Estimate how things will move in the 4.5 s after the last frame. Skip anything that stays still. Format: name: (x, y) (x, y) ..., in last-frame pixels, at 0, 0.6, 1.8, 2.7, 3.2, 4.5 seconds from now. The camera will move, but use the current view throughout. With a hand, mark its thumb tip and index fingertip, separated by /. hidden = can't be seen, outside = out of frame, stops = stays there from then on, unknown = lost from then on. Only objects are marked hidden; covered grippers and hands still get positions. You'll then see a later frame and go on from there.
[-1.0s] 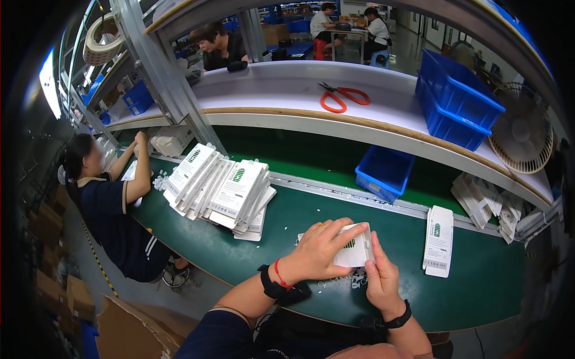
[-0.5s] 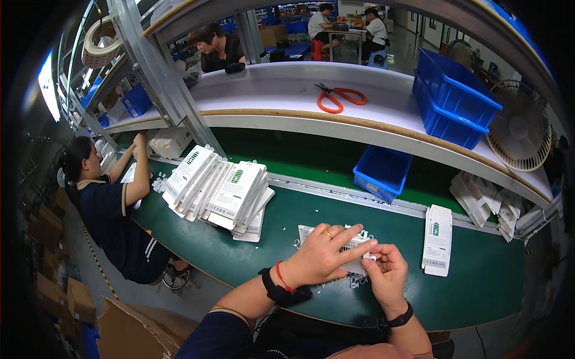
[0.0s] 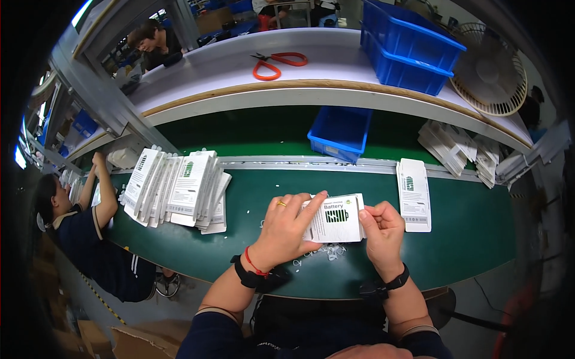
white battery packaging box: (331, 219) (325, 212) (187, 180) stops
white battery packaging box: (413, 195) (413, 195) (410, 189) (411, 196) (329, 245) (326, 253)
left hand: (319, 242)/(324, 195) (318, 236)/(312, 186) (315, 233)/(320, 216) (312, 215)/(309, 215) (325, 228)/(325, 223) (324, 222)/(321, 222)
right hand: (362, 213)/(363, 216) (333, 238)/(348, 201) (391, 206)/(415, 182) (415, 197)/(428, 178) (337, 230)/(330, 220) (332, 241)/(326, 225)

